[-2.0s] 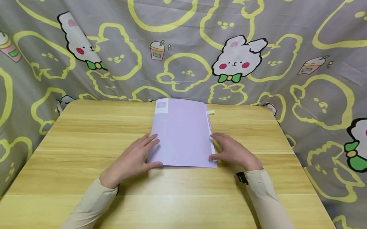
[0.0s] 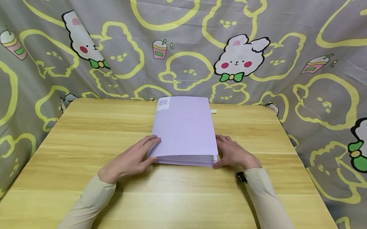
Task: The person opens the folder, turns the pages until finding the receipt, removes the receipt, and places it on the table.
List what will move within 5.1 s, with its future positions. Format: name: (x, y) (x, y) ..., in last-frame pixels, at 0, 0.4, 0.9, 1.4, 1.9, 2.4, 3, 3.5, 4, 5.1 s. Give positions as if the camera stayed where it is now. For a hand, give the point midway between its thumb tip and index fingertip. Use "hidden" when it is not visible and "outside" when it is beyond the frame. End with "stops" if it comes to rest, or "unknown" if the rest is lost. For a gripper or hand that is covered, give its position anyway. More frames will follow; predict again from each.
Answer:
purple folder: (184, 130) (183, 128) (180, 124) (177, 121) (162, 118) (156, 124) (153, 126) (152, 126) (151, 127) (152, 129)
left hand: (158, 150) (156, 145) (152, 141) (150, 136) (144, 133) (134, 127) (112, 121) (103, 121) (93, 125) (105, 135)

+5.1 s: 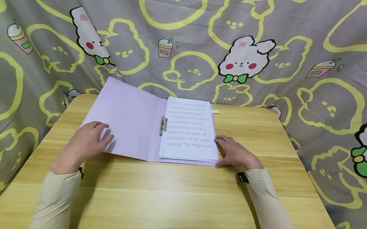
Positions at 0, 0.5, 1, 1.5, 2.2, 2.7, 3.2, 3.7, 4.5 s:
large-print white page: (189, 128) (189, 128) (188, 128) (188, 127) (189, 126) (188, 126) (184, 125) (181, 124) (172, 123)
left hand: (109, 132) (129, 140) (135, 142) unknown
right hand: (215, 153) (215, 152) (214, 144) (213, 140) (214, 138) (211, 128) (199, 124) (185, 124) (172, 124)

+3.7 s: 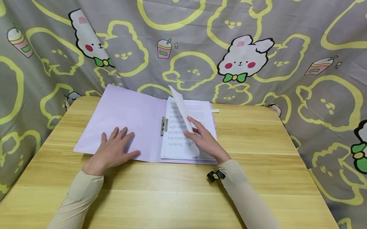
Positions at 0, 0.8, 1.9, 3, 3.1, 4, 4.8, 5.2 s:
large-print white page: (181, 124) (173, 123) (149, 122) stops
small-print white page: (200, 117) (200, 117) (200, 117) (200, 117) (200, 117) (200, 117) (191, 130) (191, 131)
right hand: (185, 124) (173, 125) (154, 137) (159, 144) (161, 140) (202, 119) (216, 129) (215, 131)

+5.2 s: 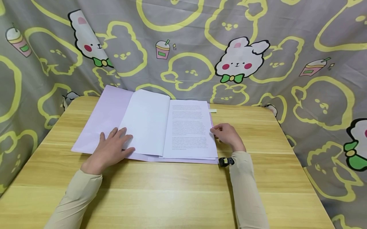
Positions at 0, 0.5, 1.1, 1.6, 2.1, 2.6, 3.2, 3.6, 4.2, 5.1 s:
small-print white page: (189, 128) (189, 128) (190, 128) (190, 127) (190, 128) (188, 127) (187, 125) (185, 125) (178, 122) (164, 121)
right hand: (213, 131) (213, 132) (213, 133) (213, 132) (212, 123) (207, 115) (193, 118) (191, 118) (183, 123) (172, 131)

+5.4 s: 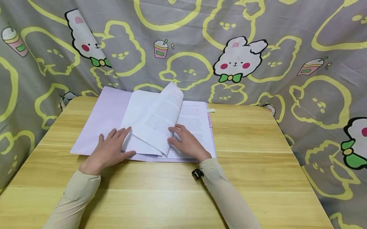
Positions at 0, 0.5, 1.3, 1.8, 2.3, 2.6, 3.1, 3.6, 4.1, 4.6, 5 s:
small-print white page: (161, 121) (163, 121) (157, 119) (147, 118) (142, 120) (143, 121) stops
small-print white page: (192, 123) (192, 123) (192, 123) (192, 123) (192, 123) (192, 123) (192, 123) (192, 123) (186, 128) stops
left hand: (132, 141) (132, 146) (130, 140) (127, 136) (120, 138) (132, 145) (132, 148) stops
right hand: (168, 134) (172, 127) (165, 131) (160, 137) (156, 146) (156, 149) (167, 140) (198, 126) (207, 129) stops

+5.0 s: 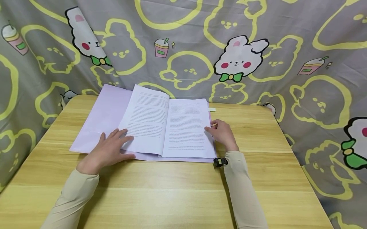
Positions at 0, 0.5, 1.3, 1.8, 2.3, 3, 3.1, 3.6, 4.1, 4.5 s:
small-print white page: (188, 127) (188, 127) (188, 126) (187, 126) (184, 126) (181, 123) (180, 123) (173, 122) (161, 123) (154, 123)
right hand: (209, 126) (210, 128) (210, 123) (206, 116) (197, 116) (185, 120) (184, 121) (176, 126) (169, 133) (165, 136)

